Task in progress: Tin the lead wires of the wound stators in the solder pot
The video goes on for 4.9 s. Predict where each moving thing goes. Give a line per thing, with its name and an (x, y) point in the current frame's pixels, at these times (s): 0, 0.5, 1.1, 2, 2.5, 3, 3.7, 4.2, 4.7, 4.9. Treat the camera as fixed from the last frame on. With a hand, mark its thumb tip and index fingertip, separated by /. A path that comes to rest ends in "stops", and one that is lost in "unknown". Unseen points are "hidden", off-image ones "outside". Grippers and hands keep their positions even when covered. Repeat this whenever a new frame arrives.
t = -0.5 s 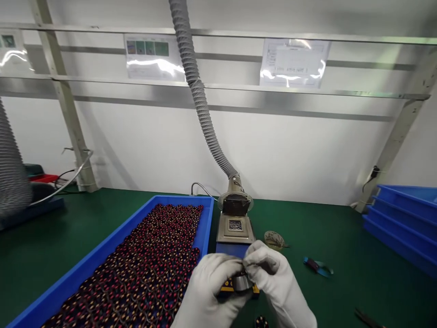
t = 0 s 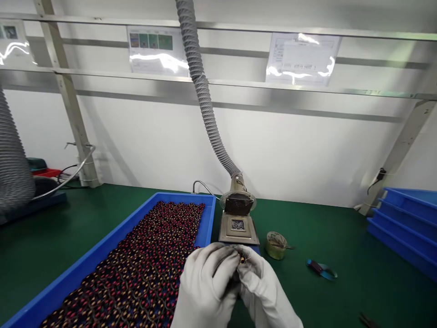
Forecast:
stator with copper windings: (241, 261) (233, 270) (233, 269) (231, 271) (238, 266) (233, 277) (241, 272) (236, 276) (241, 277) (238, 278)
left hand: (229, 272)/(237, 255) (212, 256)/(221, 256) (234, 280)/(237, 259) (213, 258)/(217, 258) (216, 260)/(217, 249) (222, 264)/(225, 266) (219, 271)/(221, 258) (225, 267)/(227, 244) (229, 264)/(227, 249) (217, 265)/(210, 253)
right hand: (243, 265)/(237, 247) (242, 267)/(230, 257) (244, 261)/(232, 259) (238, 271)/(233, 255) (249, 262)/(236, 258) (243, 267)/(231, 260) (251, 268)/(237, 256) (234, 283)/(245, 268) (240, 285)/(252, 279) (238, 282)/(245, 280)

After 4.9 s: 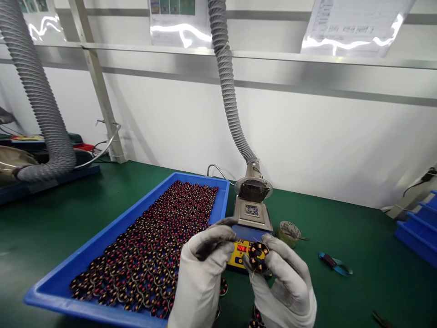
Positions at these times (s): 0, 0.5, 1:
left hand: (240, 242)/(233, 230) (243, 234)/(245, 218) (240, 235)/(237, 217)

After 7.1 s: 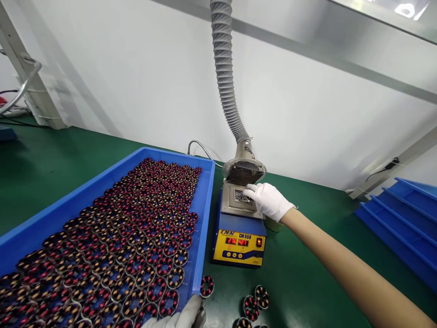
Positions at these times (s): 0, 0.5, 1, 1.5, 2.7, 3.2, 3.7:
stator with copper windings: (249, 193) (281, 210) (244, 229) (160, 258) hidden hidden outside
red-handled cutting pliers: hidden (379, 326) hidden hidden (331, 281) (312, 316) outside
right hand: (256, 196)/(245, 194) (268, 208)/(265, 201) (248, 235)/(240, 212) (167, 267)/(161, 241) (346, 299)/(348, 294) outside/(307, 326) outside

